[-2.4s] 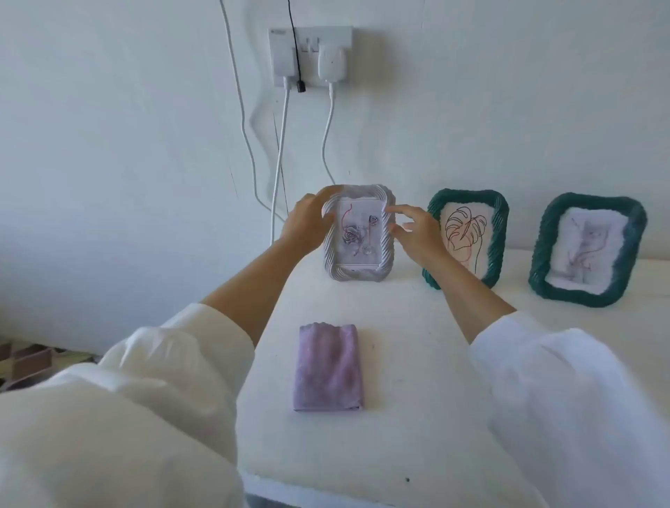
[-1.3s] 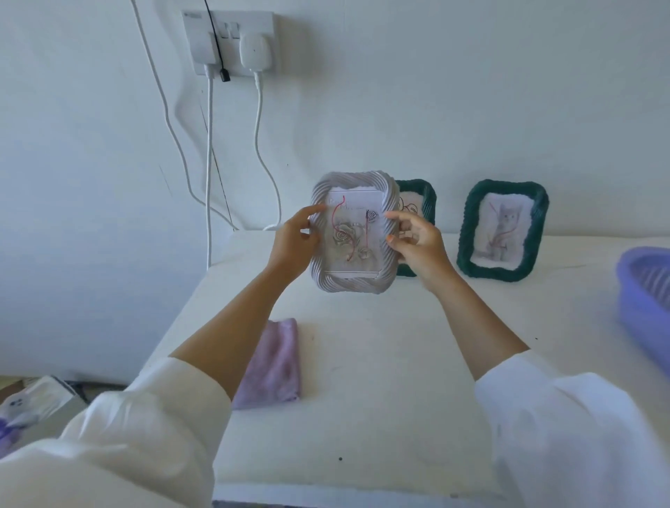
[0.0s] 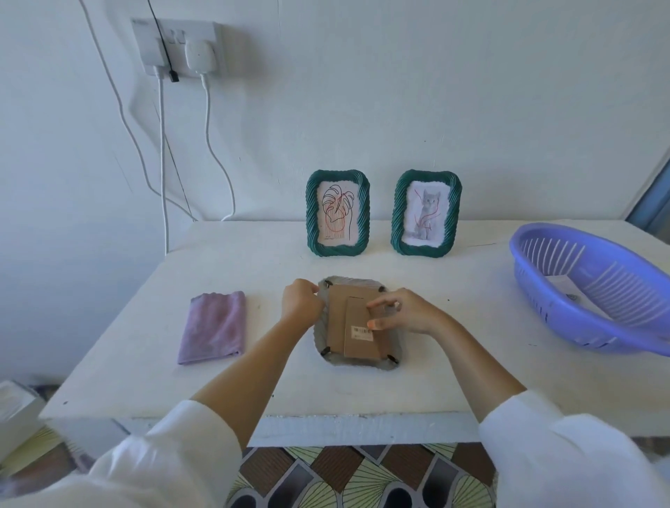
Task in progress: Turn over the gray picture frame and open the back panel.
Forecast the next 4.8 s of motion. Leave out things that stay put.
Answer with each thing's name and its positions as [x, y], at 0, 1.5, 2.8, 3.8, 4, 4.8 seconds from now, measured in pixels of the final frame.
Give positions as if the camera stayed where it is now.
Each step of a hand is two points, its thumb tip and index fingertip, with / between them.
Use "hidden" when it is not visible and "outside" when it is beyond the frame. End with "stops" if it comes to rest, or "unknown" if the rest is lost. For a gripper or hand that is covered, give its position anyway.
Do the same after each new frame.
left hand: [312, 302]/[327, 303] [330, 280]/[327, 283] [329, 357]/[328, 353] [329, 361]/[336, 358] [329, 360]/[334, 358] [325, 308]/[323, 311]
right hand: [366, 327]/[364, 308] [375, 289]/[374, 288] [388, 365]/[388, 355] [394, 359]/[388, 360] [395, 359]/[389, 362] [390, 311]/[385, 304]

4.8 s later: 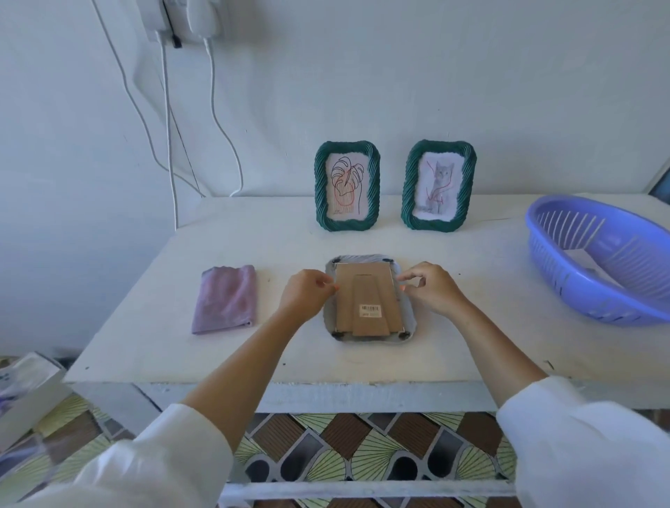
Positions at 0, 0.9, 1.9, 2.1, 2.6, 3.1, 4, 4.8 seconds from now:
brown cardboard back panel: [367, 299] [368, 300] [368, 300] [368, 300] [368, 296] [367, 296] [353, 286] [293, 292]
left hand: [335, 282]/[333, 285] [338, 285]/[338, 285] [338, 286]/[336, 283] [339, 286]/[337, 283] [340, 282]/[337, 277] [340, 283]/[336, 276] [326, 272]/[327, 264] [265, 284]/[269, 277]

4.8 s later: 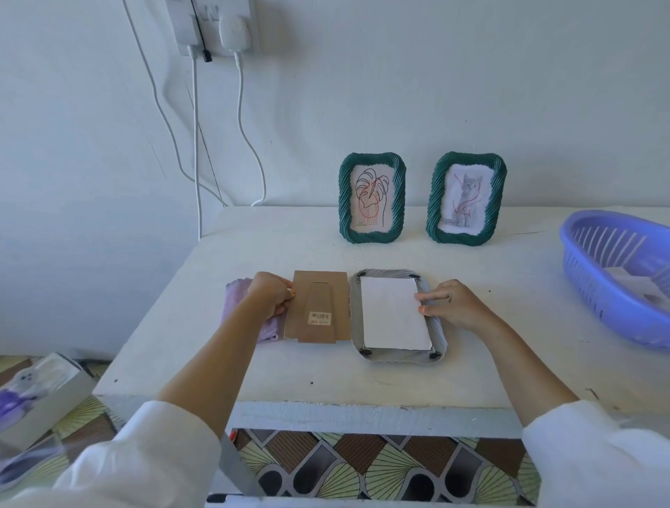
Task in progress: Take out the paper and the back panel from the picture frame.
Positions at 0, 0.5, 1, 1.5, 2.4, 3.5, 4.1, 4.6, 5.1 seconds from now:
white paper with faint drawing: [395, 313] [395, 313] [393, 313] [392, 314] [483, 268] [565, 308] [565, 314] stops
paper with rose drawing: [639, 288] [639, 288] [639, 288] [639, 288] [639, 288] [639, 288] [639, 288] [639, 288] [644, 304]
left hand: [289, 297]/[294, 290] [281, 297]/[286, 298] [367, 295]/[356, 310] [368, 304]/[368, 311] [453, 255]/[456, 258] [532, 295]/[538, 301] [541, 293]/[518, 296] [612, 256]/[591, 245] [606, 265]/[589, 250]
right hand: [419, 308]/[416, 293] [419, 308]/[416, 294] [419, 311]/[416, 297] [414, 311]/[420, 298] [555, 246]/[548, 235] [613, 283]/[596, 260] [606, 294]/[593, 270] [662, 299]/[654, 281] [666, 322]/[661, 298]

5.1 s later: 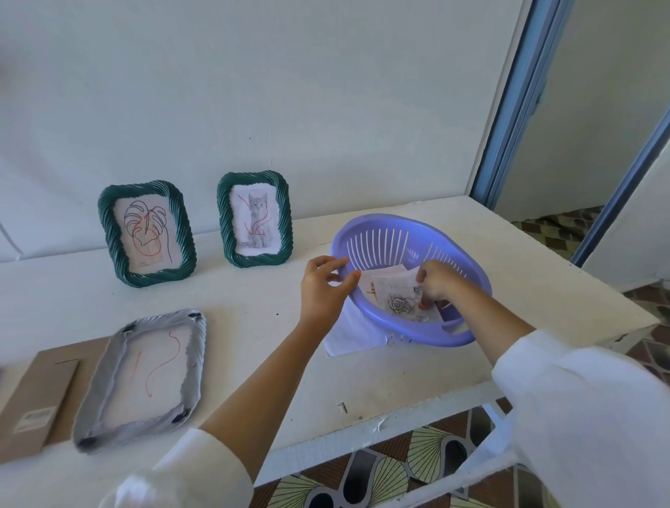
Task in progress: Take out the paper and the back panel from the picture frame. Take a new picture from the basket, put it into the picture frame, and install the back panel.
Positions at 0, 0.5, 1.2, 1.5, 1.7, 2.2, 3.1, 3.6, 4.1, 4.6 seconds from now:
paper with rose drawing: [404, 297] [403, 293] [261, 294] [153, 331] [145, 364] [155, 369] stops
left hand: [356, 271]/[347, 257] [358, 270]/[348, 256] [249, 229]/[257, 243] [131, 315]/[142, 310] [123, 352]/[126, 350] [109, 360]/[125, 347] [114, 367]/[134, 355] [140, 361]/[133, 353] [137, 367]/[109, 365] [137, 366]/[118, 367]
right hand: [422, 310]/[422, 287] [427, 297]/[434, 290] [243, 248]/[249, 259] [174, 314]/[180, 297] [172, 349]/[181, 327] [178, 358]/[195, 335] [182, 356]/[198, 326] [182, 352]/[193, 318] [188, 349]/[195, 321] [188, 363]/[192, 330]

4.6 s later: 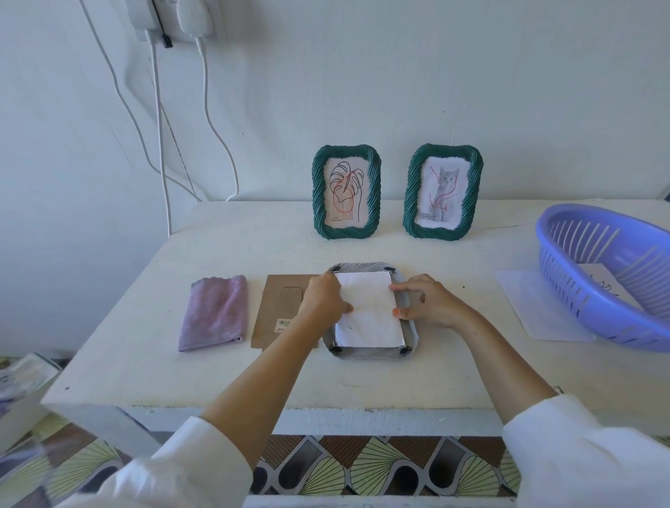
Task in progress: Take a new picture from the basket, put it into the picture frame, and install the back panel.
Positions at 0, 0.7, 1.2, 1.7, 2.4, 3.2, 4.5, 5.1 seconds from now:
brown cardboard back panel: [281, 309] [293, 311] [292, 312] [296, 311] [281, 286] [365, 306] stops
left hand: [349, 304]/[330, 302] [289, 300]/[268, 299] [291, 307]/[261, 295] [301, 305]/[271, 296] [282, 277]/[260, 254] [362, 295]/[349, 284] [353, 299]/[342, 306] [332, 301]/[338, 307]

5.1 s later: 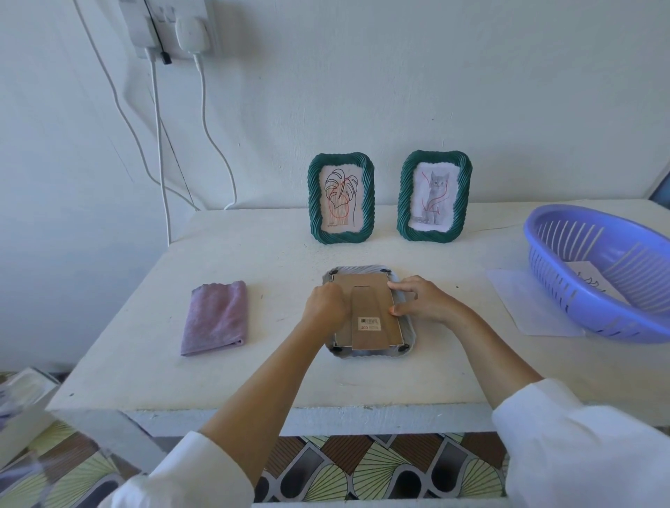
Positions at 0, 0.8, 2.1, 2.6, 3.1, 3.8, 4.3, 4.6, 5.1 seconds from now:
left hand: [330, 303]/[336, 309] [342, 328]/[335, 298] [335, 274]/[335, 268] [335, 278]/[337, 273] [337, 270]/[338, 264] [343, 348]/[341, 332] [341, 336]/[340, 338] [339, 336]/[339, 339] [331, 318]/[324, 304]
right hand: [388, 311]/[387, 282] [390, 329]/[386, 284] [383, 278]/[381, 270] [384, 279]/[382, 273] [390, 275]/[382, 266] [400, 349]/[394, 326] [398, 343]/[393, 334] [400, 338]/[398, 339] [409, 314]/[404, 301]

